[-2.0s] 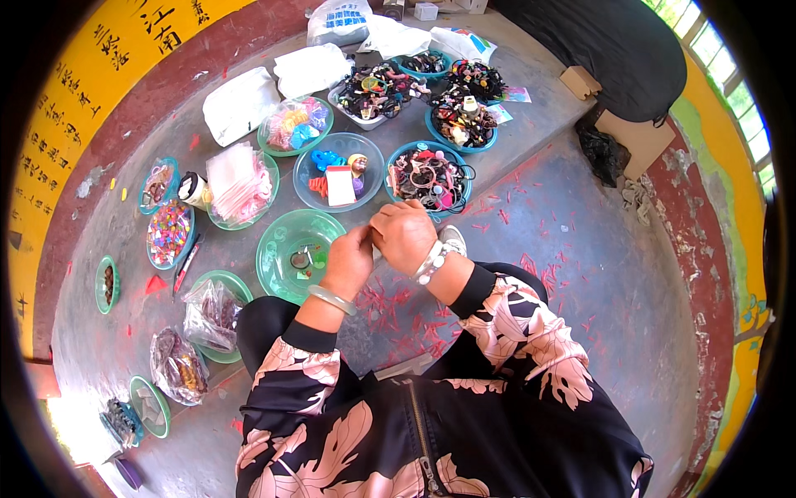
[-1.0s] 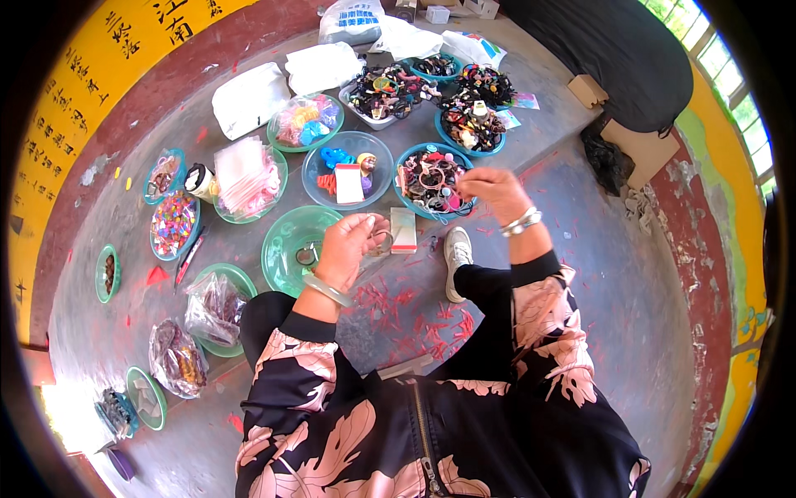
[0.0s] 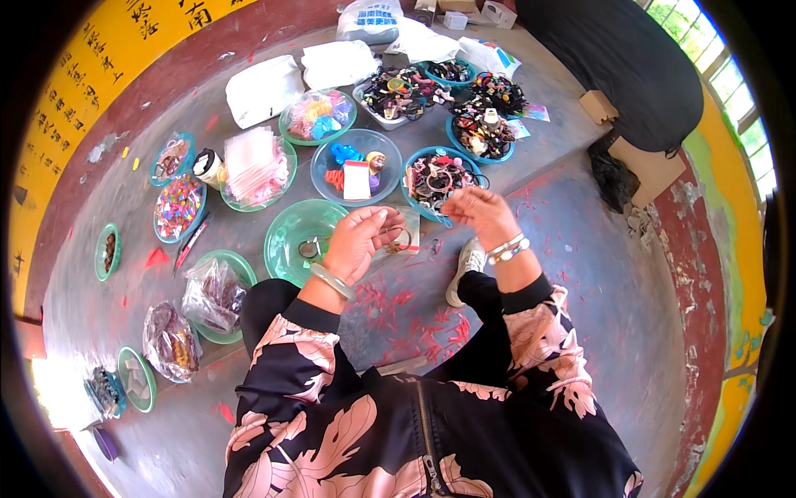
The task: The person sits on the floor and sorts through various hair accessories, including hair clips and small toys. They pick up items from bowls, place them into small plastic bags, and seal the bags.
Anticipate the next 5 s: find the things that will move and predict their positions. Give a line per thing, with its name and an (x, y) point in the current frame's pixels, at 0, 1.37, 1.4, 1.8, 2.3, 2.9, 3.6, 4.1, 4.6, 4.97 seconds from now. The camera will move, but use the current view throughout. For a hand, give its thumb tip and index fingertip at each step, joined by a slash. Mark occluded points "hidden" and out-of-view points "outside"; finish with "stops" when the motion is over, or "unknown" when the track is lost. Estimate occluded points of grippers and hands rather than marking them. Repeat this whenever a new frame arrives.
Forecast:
small clear bag with brown hair tie: (398, 238) (406, 247) (406, 247) (405, 245) (396, 234) (399, 239) (325, 206) (319, 246) stops
left hand: (381, 213)/(393, 214) (389, 221)/(403, 217) (389, 221)/(403, 217) (393, 220)/(401, 217) (386, 216)/(394, 217) (391, 219)/(399, 223) (320, 194)/(324, 192) (300, 232)/(302, 230) (323, 229)/(330, 232) (479, 245)/(485, 251)
right hand: (458, 195)/(449, 195) (422, 227)/(412, 225) (422, 227)/(412, 225) (422, 227)/(409, 224) (431, 223)/(414, 200) (411, 224)/(413, 225) (429, 207)/(431, 216) (412, 237)/(417, 239) (412, 248)/(418, 249) (445, 229)/(445, 229)

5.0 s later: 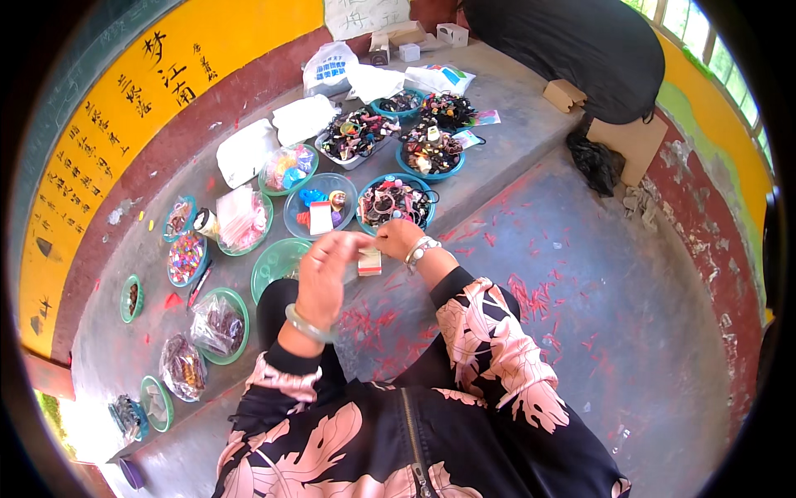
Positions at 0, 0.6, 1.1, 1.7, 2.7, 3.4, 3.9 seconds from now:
bagged white plush hair accessory: (423, 164) (423, 164) (423, 164) (422, 168) (365, 178) (355, 189) (360, 195)
left hand: (348, 239)/(362, 244) outside (387, 269)/(405, 233) (395, 251)/(405, 237) (350, 198)/(362, 191) (339, 195)/(342, 187) (342, 196)/(347, 194)
right hand: (376, 242)/(381, 244) (392, 250)/(399, 250) (427, 191)/(432, 193) (420, 176)/(435, 176) (376, 190)/(379, 171) (382, 197)/(376, 173) (377, 195)/(374, 186)

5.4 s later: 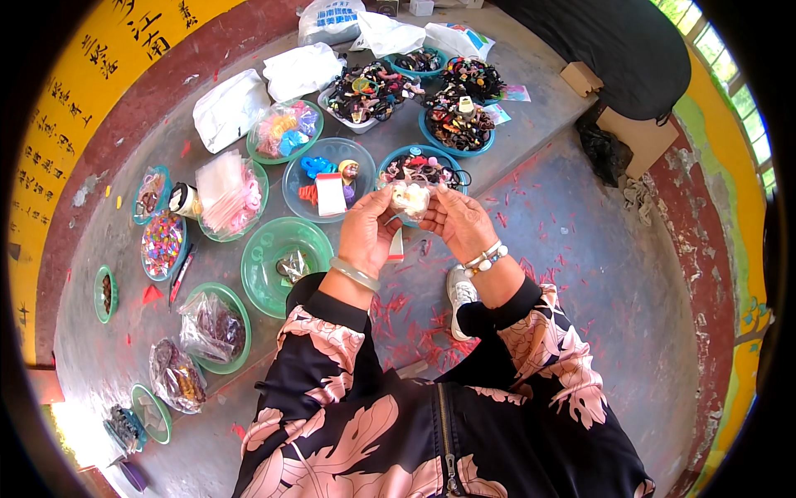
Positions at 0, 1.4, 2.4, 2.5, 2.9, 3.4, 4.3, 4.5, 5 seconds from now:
bagged white plush hair accessory: (409, 198) (426, 207) (412, 213) (413, 212) (417, 206) (423, 198) (403, 188) (406, 187) (415, 191)
left hand: (385, 188)/(396, 185) (400, 193)/(409, 184) (386, 191)/(391, 190) (389, 189)/(394, 190) (399, 193)/(401, 191) (401, 191)/(412, 198) (401, 196)/(407, 188) stops
right hand: (446, 185)/(424, 188) (440, 201)/(420, 217) (430, 212)/(411, 207) (432, 211)/(412, 208) (432, 202)/(421, 201) (439, 190)/(423, 200) (436, 206)/(422, 184) (434, 200)/(433, 173) (426, 191)/(426, 184)

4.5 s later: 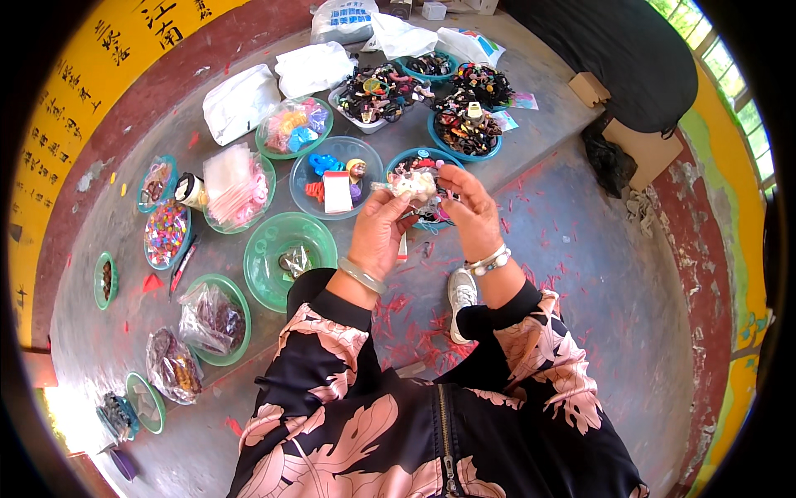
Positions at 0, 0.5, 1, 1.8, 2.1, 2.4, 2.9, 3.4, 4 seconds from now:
bagged white plush hair accessory: (413, 187) (421, 192) (252, 258) (285, 265) stops
left hand: (405, 195)/(409, 188) (410, 197)/(411, 190) (251, 260)/(249, 254) (251, 234)/(260, 238) (360, 159)/(370, 161) (394, 223)/(396, 225) (328, 184)/(327, 187) (317, 197)/(315, 198) (338, 185)/(327, 188)
right hand: (441, 201)/(441, 175) (433, 192)/(434, 185) (430, 201)/(423, 194) (480, 164)/(473, 167) (513, 154)/(505, 167) (502, 154)/(493, 166) (487, 160)/(480, 171) (483, 163)/(476, 175) (465, 168)/(457, 182)

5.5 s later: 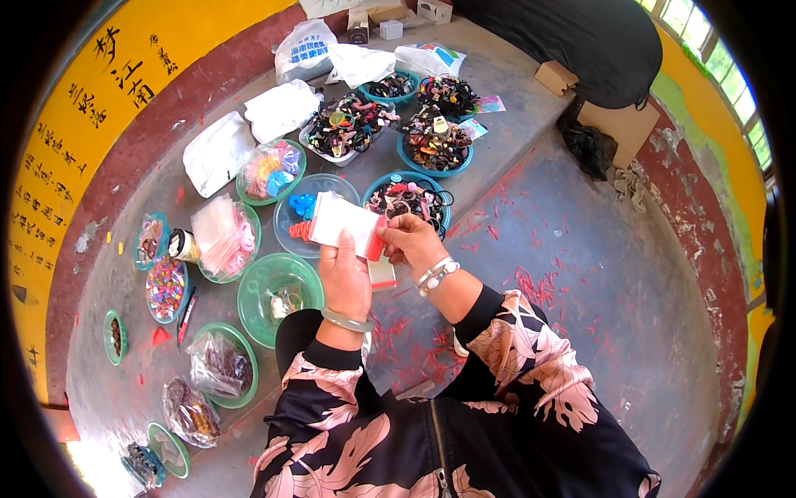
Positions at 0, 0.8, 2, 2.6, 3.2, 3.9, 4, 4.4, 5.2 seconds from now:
white stack of plastic bags with red edge: (347, 225) (364, 230) (346, 229) (350, 229) (353, 229) (356, 225) (358, 225) (357, 231) (347, 230)
left hand: (343, 231)/(346, 213) (366, 242)/(361, 219) (343, 231)/(347, 213) (346, 230)/(351, 213) (351, 232)/(351, 212) (357, 235)/(365, 222) (354, 232)/(367, 221) (345, 233)/(367, 224) (332, 233)/(349, 217)
right hand: (379, 228)/(389, 228) (380, 232)/(385, 241) (382, 235)/(388, 235) (385, 234)/(390, 221) (392, 229)/(396, 223) (383, 233)/(385, 236) (386, 232)/(384, 234) (385, 239)/(375, 234) (383, 251)/(368, 235)

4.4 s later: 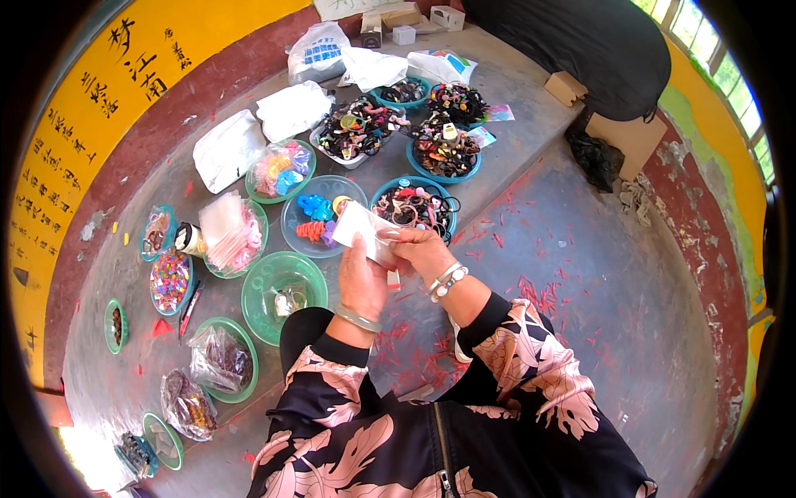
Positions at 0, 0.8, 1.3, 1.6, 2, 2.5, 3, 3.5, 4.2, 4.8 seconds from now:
white stack of plastic bags with red edge: (364, 233) (355, 232) (287, 203) (299, 225) (325, 235) stops
single clear bag with red strip: (377, 237) (371, 241) (412, 219) (405, 217) (397, 216) (400, 225) (388, 228) (376, 230) stops
left hand: (353, 234)/(375, 227) (340, 233)/(357, 219) (273, 201)/(281, 196) (294, 224)/(294, 225) (312, 225)/(309, 229) (349, 203)/(333, 184) (400, 267)/(402, 259) (365, 232)/(375, 238) (382, 244)/(386, 242) (386, 248)/(386, 251)
right hand: (392, 241)/(382, 237) (390, 253)/(375, 237) (425, 215)/(424, 218) (424, 215)/(422, 218) (418, 216)/(411, 217) (417, 224)/(413, 225) (409, 260)/(408, 256) (396, 244)/(395, 243) (397, 246)/(398, 246) (396, 255)/(395, 253)

